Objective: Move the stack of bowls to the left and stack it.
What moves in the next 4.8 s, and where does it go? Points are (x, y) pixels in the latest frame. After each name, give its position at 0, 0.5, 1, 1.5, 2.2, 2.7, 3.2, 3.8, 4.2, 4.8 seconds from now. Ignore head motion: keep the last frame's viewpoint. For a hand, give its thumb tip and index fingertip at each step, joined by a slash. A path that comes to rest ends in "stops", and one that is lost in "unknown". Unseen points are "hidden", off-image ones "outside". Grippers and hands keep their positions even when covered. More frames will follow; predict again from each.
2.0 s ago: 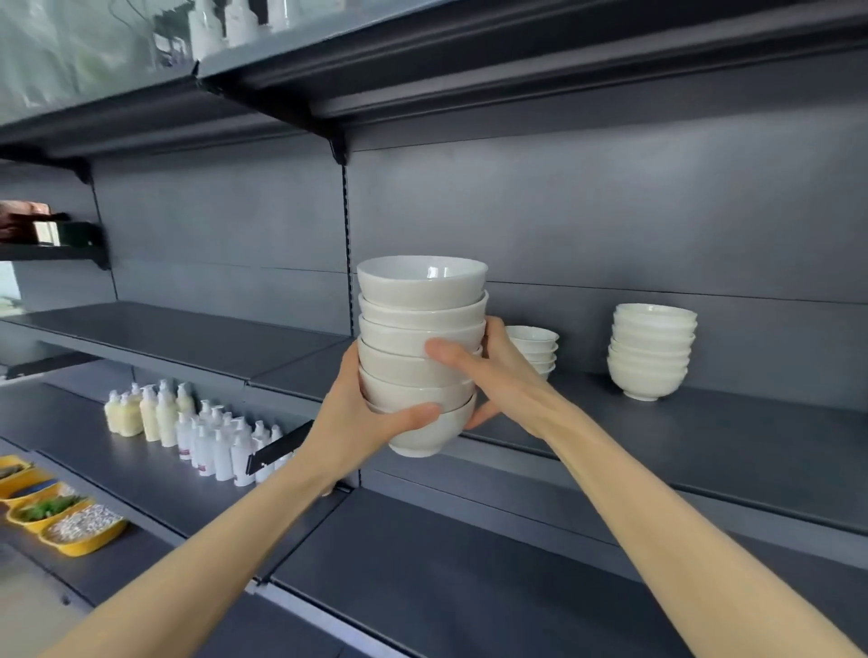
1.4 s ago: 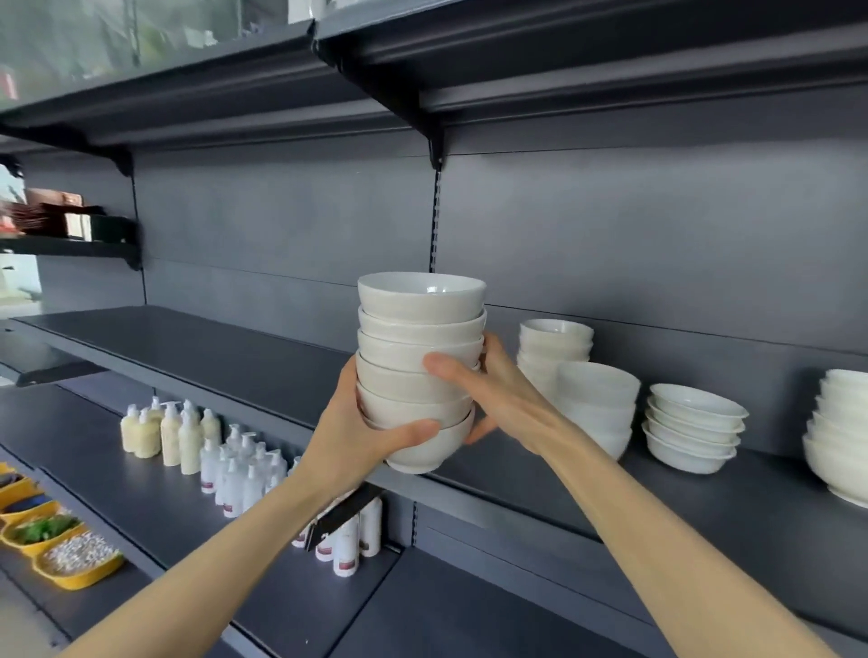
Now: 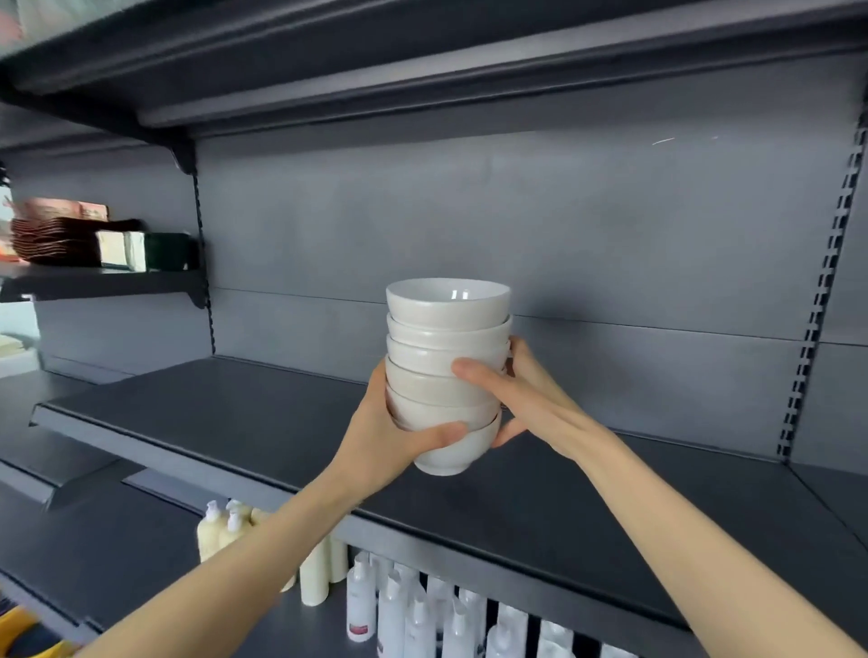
stack of white bowls: (448, 374) (359, 327) (294, 322) (251, 322) (229, 332) (244, 328) (253, 326) (252, 326) (246, 324) (244, 324)
left hand: (468, 431)/(422, 354) (361, 363)/(348, 315) (289, 350)/(288, 313) (244, 347)/(244, 313) (217, 357)/(229, 324) (227, 355)/(246, 324) (239, 353)/(253, 320) (242, 354)/(250, 319) (213, 316)/(244, 306) (225, 311)/(253, 280)
right hand: (453, 360)/(483, 342) (354, 316)/(392, 310) (287, 312)/(328, 310) (242, 315)/(284, 313) (217, 325)/(258, 323) (232, 327)/(271, 319) (241, 326)/(279, 313) (242, 322)/(278, 319) (238, 325)/(276, 315) (230, 338)/(276, 315)

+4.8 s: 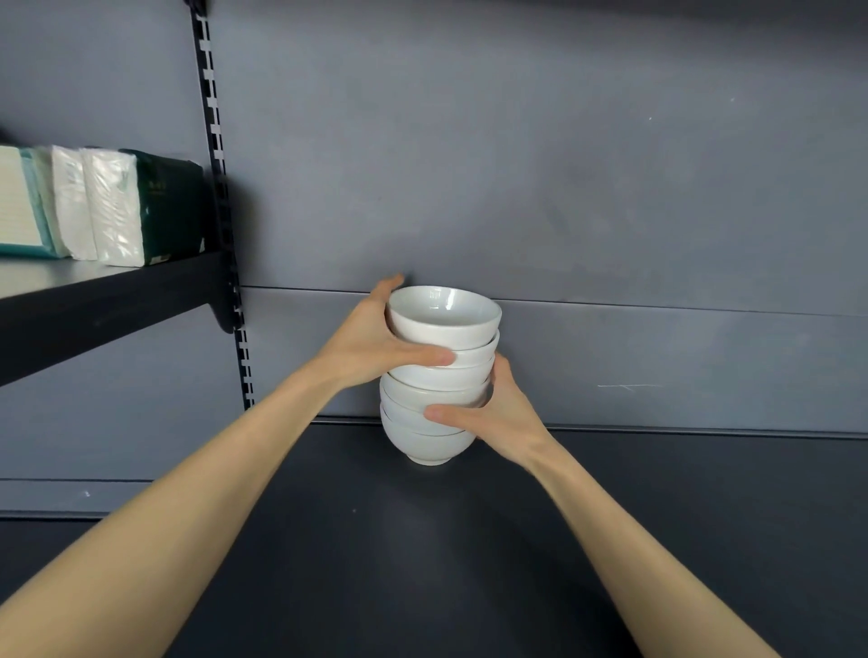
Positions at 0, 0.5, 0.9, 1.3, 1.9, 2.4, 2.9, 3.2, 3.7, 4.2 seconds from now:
left hand: (457, 363)/(406, 278) (442, 352)/(416, 295) (438, 336)/(410, 290) (442, 336)/(411, 291) (445, 378)/(393, 279) (444, 376)/(389, 286) (449, 377)/(387, 284) (441, 375)/(386, 283) (450, 380)/(391, 286) (443, 367)/(387, 283)
right hand: (426, 409)/(468, 344) (426, 408)/(468, 341) (426, 408)/(469, 343) (425, 411)/(468, 344) (416, 424)/(452, 357) (422, 428)/(460, 358) (421, 432)/(459, 358) (424, 436)/(460, 358) (424, 439)/(459, 361) (434, 437)/(467, 362)

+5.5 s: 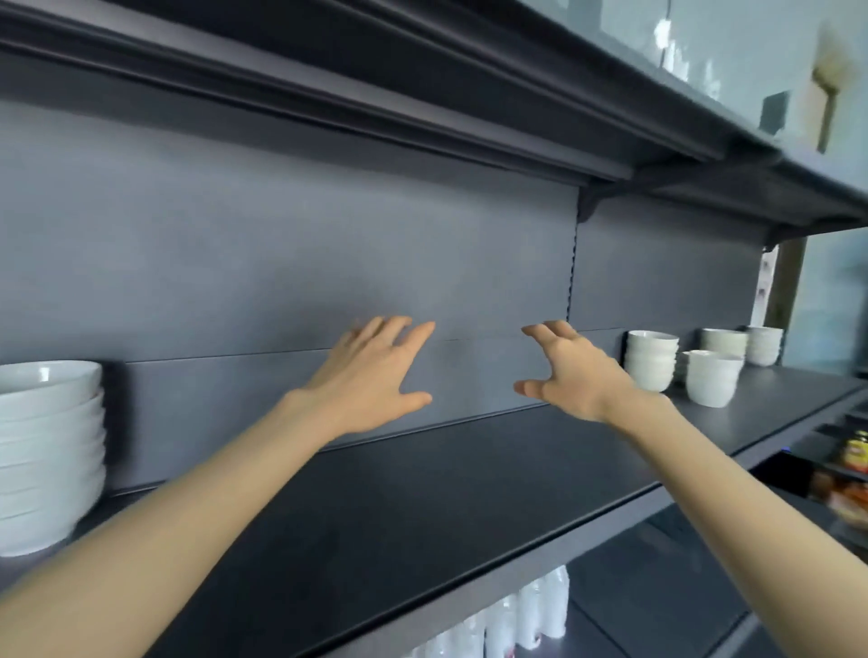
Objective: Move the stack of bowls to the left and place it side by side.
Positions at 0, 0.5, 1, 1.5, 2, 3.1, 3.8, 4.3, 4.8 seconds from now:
left hand: (435, 387)/(433, 309) (650, 384)/(637, 316) (719, 363)/(709, 319) (728, 358)/(715, 325) (675, 366)/(638, 335) (678, 379)/(635, 362) (674, 388)/(636, 370) stops
right hand: (511, 381)/(523, 324) (715, 384)/(716, 334) (768, 365)/(768, 331) (757, 358)/(751, 332) (685, 346)/(678, 323) (671, 349)/(656, 324) (673, 364)/(658, 337) (671, 370)/(652, 351) (671, 367)/(652, 351)

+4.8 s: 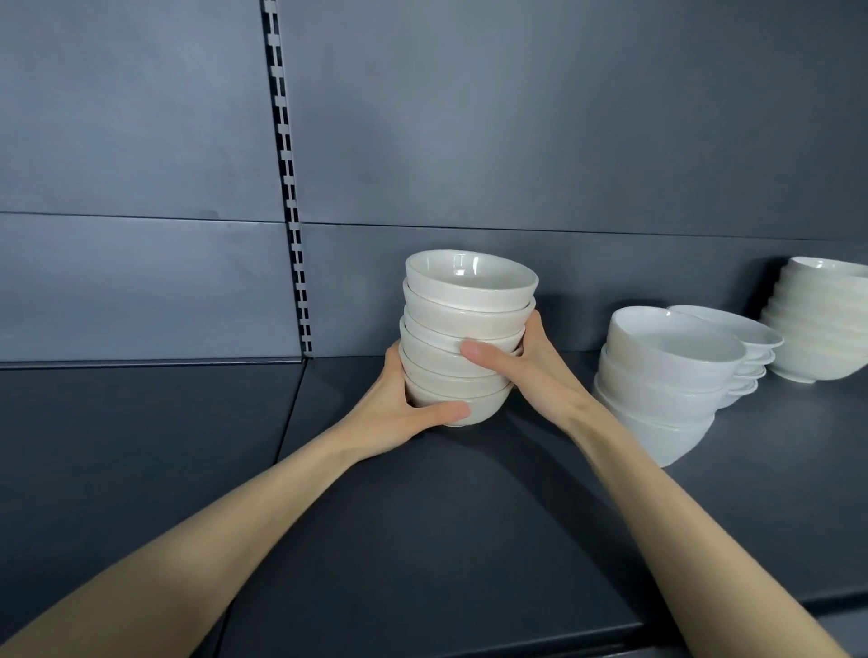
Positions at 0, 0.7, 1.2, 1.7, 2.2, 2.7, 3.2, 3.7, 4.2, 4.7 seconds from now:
stack of cream bowls: (464, 336) (439, 315) (144, 429) hidden hidden outside outside outside outside outside
left hand: (469, 409)/(426, 332) (443, 396)/(405, 325) (206, 570)/(125, 458) unknown
right hand: (458, 348)/(492, 297) (434, 324)/(460, 256) (100, 453)/(214, 284) unknown

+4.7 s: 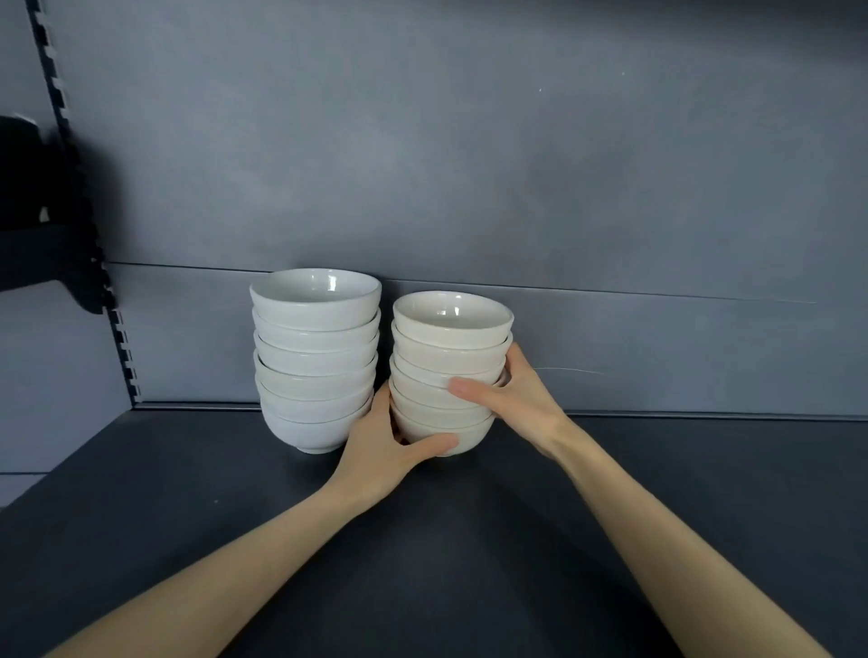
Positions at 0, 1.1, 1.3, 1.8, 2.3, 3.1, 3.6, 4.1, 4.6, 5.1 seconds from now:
left hand: (457, 438)/(421, 372) (441, 431)/(418, 379) (441, 431)/(416, 378) (440, 432)/(415, 372) (421, 452)/(410, 422) outside outside outside outside outside
right hand: (448, 387)/(474, 334) (465, 375)/(480, 338) (462, 374)/(480, 339) (461, 373)/(479, 341) (489, 407)/(512, 353) outside outside outside outside outside

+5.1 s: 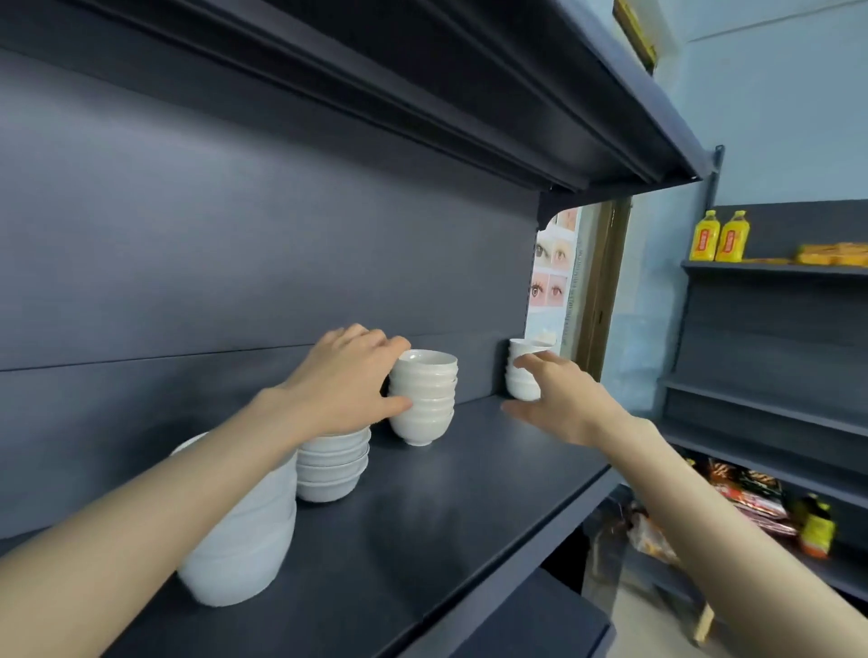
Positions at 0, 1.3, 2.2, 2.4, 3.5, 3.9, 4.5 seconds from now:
stack of cream bowls: (423, 396) (440, 388) (441, 387) (443, 386) (505, 381) (564, 423) (496, 594)
left hand: (420, 386)/(414, 337) (442, 373)/(427, 359) (455, 376)/(410, 357) (451, 381)/(427, 360) (516, 368)/(486, 347) (594, 404)/(531, 381) (622, 565)/(435, 479)
right hand: (503, 397)/(516, 367) (445, 424)/(429, 391) (444, 425)/(425, 390) (444, 424)/(431, 387) (505, 422)/(484, 386) (566, 473)/(544, 427) outside/(451, 591)

